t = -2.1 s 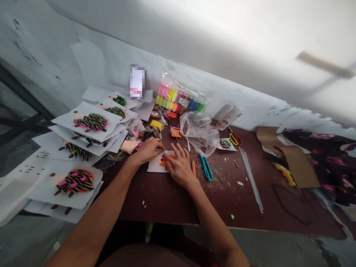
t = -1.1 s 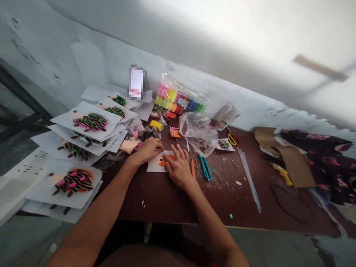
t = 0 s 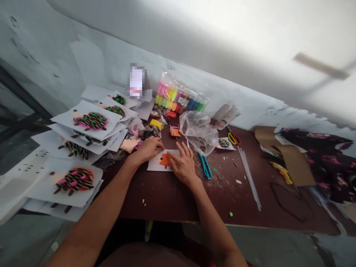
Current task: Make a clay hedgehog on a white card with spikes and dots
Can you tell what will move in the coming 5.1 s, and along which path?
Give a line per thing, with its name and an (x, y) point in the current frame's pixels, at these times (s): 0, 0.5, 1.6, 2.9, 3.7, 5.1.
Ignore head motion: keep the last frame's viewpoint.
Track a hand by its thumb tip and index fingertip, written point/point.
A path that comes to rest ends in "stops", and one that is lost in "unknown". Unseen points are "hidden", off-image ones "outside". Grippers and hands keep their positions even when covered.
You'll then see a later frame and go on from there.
clear plastic bag: (199, 132) (199, 132) (199, 132) (199, 132) (199, 132) (193, 123)
right hand: (170, 159)/(166, 153) (168, 164)/(164, 158) (175, 159)/(171, 153) (167, 160)/(163, 154) (181, 153)/(178, 153) (188, 135)/(184, 132)

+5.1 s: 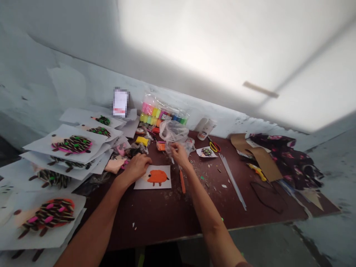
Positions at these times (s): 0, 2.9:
left hand: (146, 163)/(151, 165) (174, 144)/(177, 141)
right hand: (174, 148)/(170, 145) (172, 157)/(171, 157)

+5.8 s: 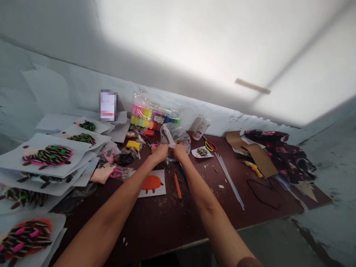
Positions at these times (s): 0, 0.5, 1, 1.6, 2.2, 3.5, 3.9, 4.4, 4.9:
clear plastic bag: (175, 137) (171, 137) (166, 139) (173, 138) (172, 134) (170, 140) stops
small orange clay packet: hidden hidden hidden hidden (156, 153) (156, 153) (152, 151) (159, 146) (158, 146)
left hand: (166, 153)/(169, 151) (167, 150)/(168, 148) (172, 143)/(172, 145) (171, 144)/(172, 141) unknown
right hand: (171, 148)/(173, 145) (170, 145)/(170, 145) (168, 163)/(163, 164) (172, 157)/(174, 146) (176, 148)/(175, 143) (168, 153)/(166, 151) (152, 152)/(150, 150) (162, 149)/(159, 146) (160, 160)/(158, 161)

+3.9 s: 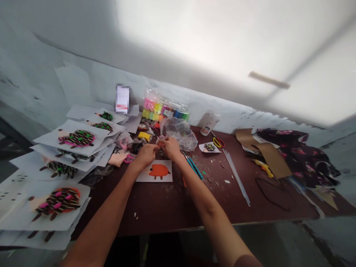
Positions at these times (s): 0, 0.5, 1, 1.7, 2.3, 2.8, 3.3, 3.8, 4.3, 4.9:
small orange clay packet: (161, 142) (168, 139) stops
left hand: (154, 150)/(160, 150) (153, 155)/(159, 156) (150, 158)/(155, 159) stops
right hand: (161, 144)/(159, 142) (171, 142)/(168, 139) (169, 152)/(167, 152) (161, 162)/(156, 163) (156, 164)/(152, 164) (156, 165)/(152, 165) (155, 165)/(152, 166) (156, 164)/(153, 164) (154, 164)/(150, 164) (154, 166)/(149, 166)

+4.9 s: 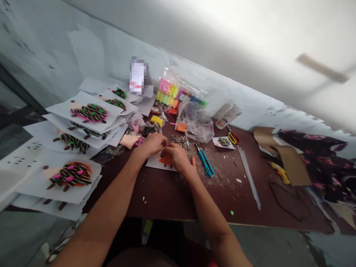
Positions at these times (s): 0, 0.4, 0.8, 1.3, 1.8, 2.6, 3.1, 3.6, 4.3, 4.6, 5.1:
short brown twig: hidden hidden hidden hidden (175, 146) (167, 153) stops
right hand: (165, 154)/(160, 153) (172, 145)/(168, 145) (173, 138)/(171, 138) (177, 134)/(173, 134) (177, 147)/(172, 144) (171, 152)/(166, 153) (169, 153)/(166, 153) (169, 154)/(166, 154) (176, 147)/(173, 148) (175, 142)/(172, 143) (173, 142)/(172, 143)

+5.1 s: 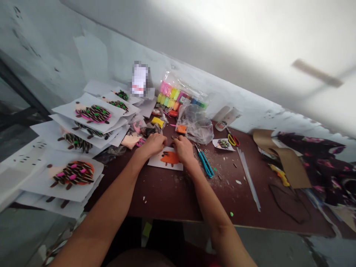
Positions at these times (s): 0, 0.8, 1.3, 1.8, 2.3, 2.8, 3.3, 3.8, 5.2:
short brown twig: hidden (176, 149) (169, 156) (167, 157) stops
right hand: (173, 143)/(172, 144) (177, 150)/(177, 150) (171, 155)/(167, 155) (167, 155)/(165, 155) (168, 155)/(167, 157) (168, 155)/(167, 156) (180, 147)/(177, 148) (175, 143)/(174, 144) (168, 156)/(164, 156)

